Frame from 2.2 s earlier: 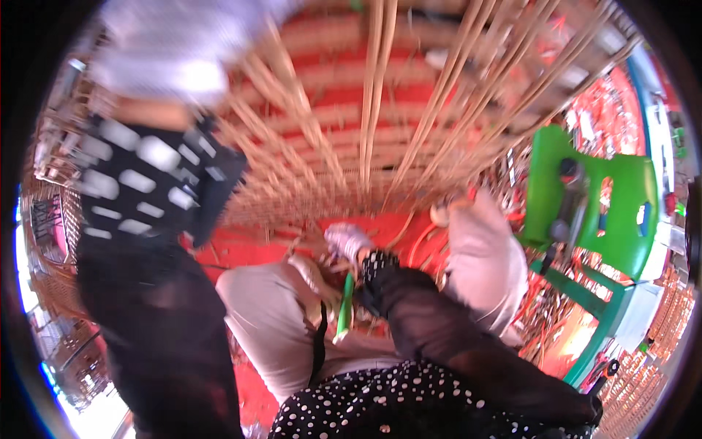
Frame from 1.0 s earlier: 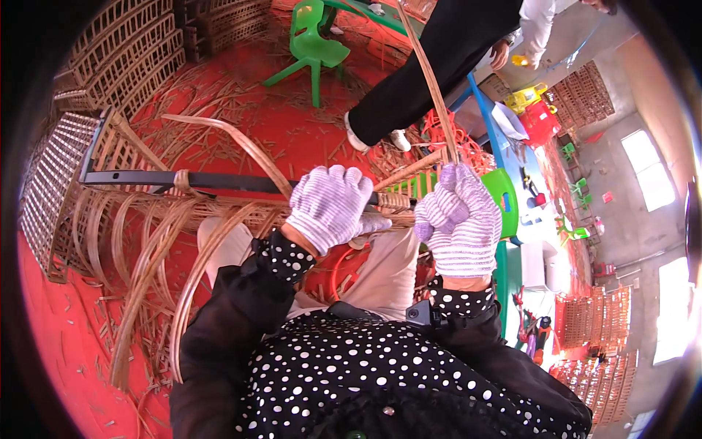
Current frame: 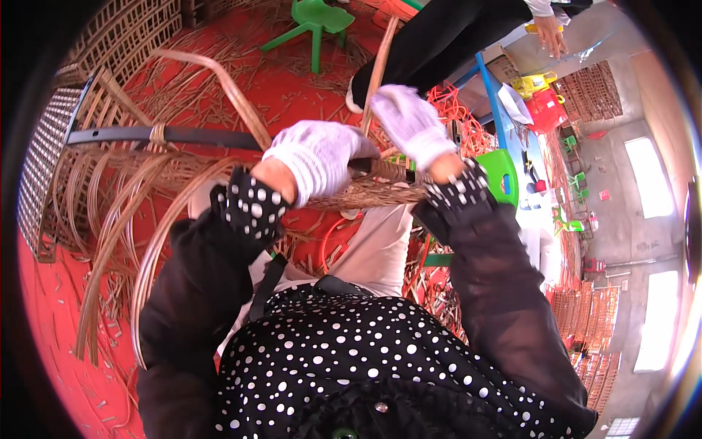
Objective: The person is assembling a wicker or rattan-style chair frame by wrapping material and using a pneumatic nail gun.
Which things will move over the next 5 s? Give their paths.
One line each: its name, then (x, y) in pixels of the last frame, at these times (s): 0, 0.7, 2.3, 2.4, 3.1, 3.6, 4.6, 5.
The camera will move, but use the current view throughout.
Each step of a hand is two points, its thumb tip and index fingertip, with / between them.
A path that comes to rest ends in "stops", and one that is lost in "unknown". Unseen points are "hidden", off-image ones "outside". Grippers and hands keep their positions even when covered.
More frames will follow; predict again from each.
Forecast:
woven wicker chair frame with black metal rim: (241, 167) (228, 151) (231, 165) (231, 167) (223, 148) (234, 155) (228, 162) (227, 164)
flat tan rattan strip: (378, 71) (363, 159) (322, 159) (322, 154) (345, 128) (371, 74) (357, 160) (354, 163)
left hand: (346, 173)/(366, 154) (330, 184)/(339, 167) (358, 77)/(346, 107) (356, 70)/(347, 98) (364, 54)/(365, 70) (371, 37)/(369, 65) (367, 174)/(343, 159) (367, 177)/(348, 168)
right hand: (363, 112)/(373, 96) (363, 155)/(370, 141) (351, 177)/(352, 147) (352, 182)/(351, 153) (352, 164)/(356, 135) (354, 155)/(362, 134) (363, 159)/(359, 138) (361, 159)/(356, 138)

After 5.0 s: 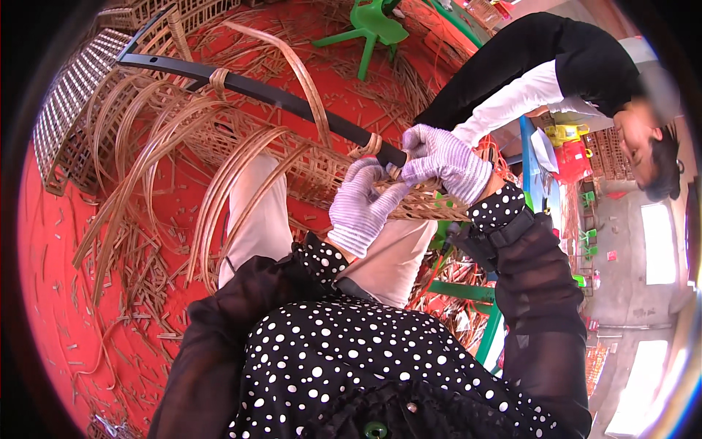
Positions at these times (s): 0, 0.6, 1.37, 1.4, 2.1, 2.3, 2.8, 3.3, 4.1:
woven wicker chair frame with black metal rim: (269, 143) (279, 136) (271, 119) (272, 120) (280, 132) (281, 136) (275, 141) (273, 143) (279, 141)
flat tan rattan strip: (393, 172) (417, 167) (432, 101) (432, 104) (402, 149) (397, 161) stops
left hand: (401, 189)/(385, 177) (419, 159)/(414, 161) (428, 59)/(432, 70) (426, 58)/(431, 69) (369, 173)/(373, 155) (391, 177)/(379, 159) (391, 185)/(373, 171) (393, 182)/(371, 166) (370, 168)/(371, 180)
right hand: (401, 170)/(400, 149) (395, 177)/(409, 148) (392, 155)/(404, 132) (392, 154)/(403, 132) (390, 153)/(398, 136) (399, 155)/(399, 140) (397, 166)/(399, 145) (395, 166)/(390, 142) (394, 171)/(394, 141)

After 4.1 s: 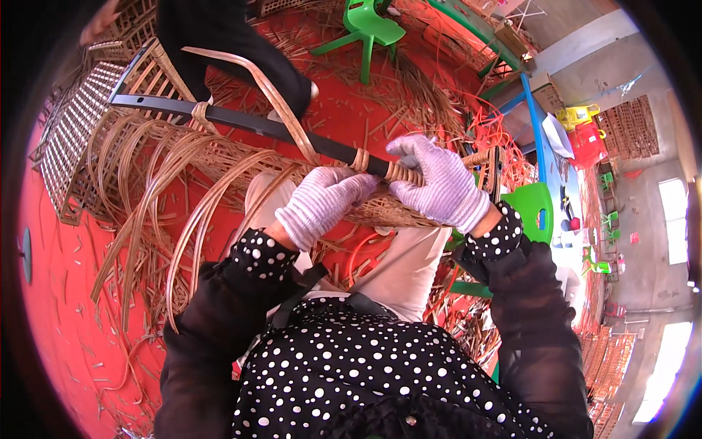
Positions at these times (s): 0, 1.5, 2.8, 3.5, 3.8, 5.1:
woven wicker chair frame with black metal rim: (274, 165) (334, 204) (372, 207) (382, 179) (390, 161) (306, 183)
flat tan rattan strip: (393, 172) (329, 275) (359, 145) (368, 98) (371, 79) (420, 126)
grey pneumatic nail gun: hidden (477, 219) (477, 219) (477, 219) (480, 210) (511, 219)
left hand: (369, 182)/(373, 193) (329, 263)/(322, 249) (344, 191)/(316, 197) (362, 127)/(340, 136) (373, 116)/(351, 124) (399, 162)/(401, 163)
right hand: (395, 182)/(391, 150) (409, 313)/(405, 269) (430, 242)/(451, 225) (474, 195)/(477, 193) (462, 219)/(484, 224) (495, 294)/(491, 247)

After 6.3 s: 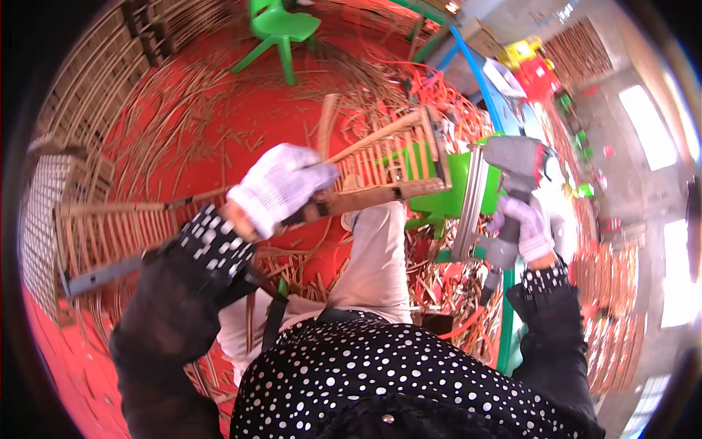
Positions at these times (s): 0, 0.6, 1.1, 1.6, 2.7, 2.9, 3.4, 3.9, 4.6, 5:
woven wicker chair frame with black metal rim: (263, 219) (330, 184) (362, 193) (350, 198) (250, 221) (249, 213) (250, 219) (243, 219) (261, 212) (272, 206)
flat tan rattan strip: (326, 126) hidden hidden hidden (306, 241) (287, 175) (299, 141) (300, 133) hidden hidden
grey pneumatic nail gun: (505, 192) (438, 179) stops
pink-handled shears: (537, 321) (537, 321) (537, 321) (532, 310) (381, 139) (436, 129) (377, 191) (370, 191) (520, 210) (525, 298)
left hand: (333, 186)/(323, 180) (283, 233)/(311, 217) (296, 218)/(317, 197) (269, 201)/(303, 180) (335, 209)/(335, 190) (313, 189)/(317, 182) (311, 167)/(320, 163) (318, 166)/(324, 168) (289, 226)/(283, 185) (300, 212)/(293, 180)
right hand: (502, 204)/(499, 197) (428, 189)/(440, 188) (529, 281)/(545, 286) (531, 315)/(537, 314) (350, 206)/(362, 129) (408, 166)/(420, 119) (382, 204)/(380, 162) (378, 202)/(373, 161) (505, 217)/(525, 195) (522, 279)/(535, 276)

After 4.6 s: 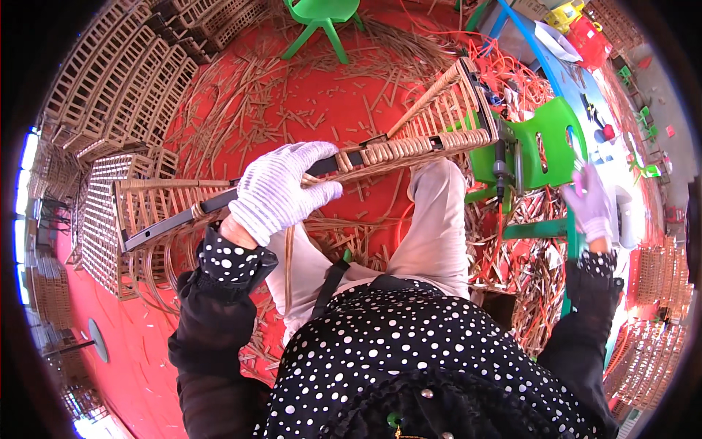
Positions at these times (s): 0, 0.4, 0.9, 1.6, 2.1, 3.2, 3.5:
woven wicker chair frame with black metal rim: (307, 176) (318, 169) (304, 185) (288, 187) (292, 213) (275, 222) (275, 237)
long curved tan rattan strip: (298, 118) (298, 118) (298, 118) (418, 56) (417, 109) (354, 148) (343, 138)
pink-handled shears: (579, 176) (588, 283) (592, 291) (592, 291) (592, 291) hidden hidden
left hand: (334, 188)/(327, 150) (346, 174)/(337, 145) (362, 186)/(349, 160) (323, 55)/(297, 16) (346, 266)/(321, 247) (322, 276)/(304, 260) (263, 313)/(262, 296)
right hand: (567, 186)/(587, 162) (588, 262)/(601, 260) (442, 172)/(441, 141) (407, 165)/(391, 166) (456, 200)/(440, 252) (435, 210)/(445, 254) (439, 186)/(461, 241)

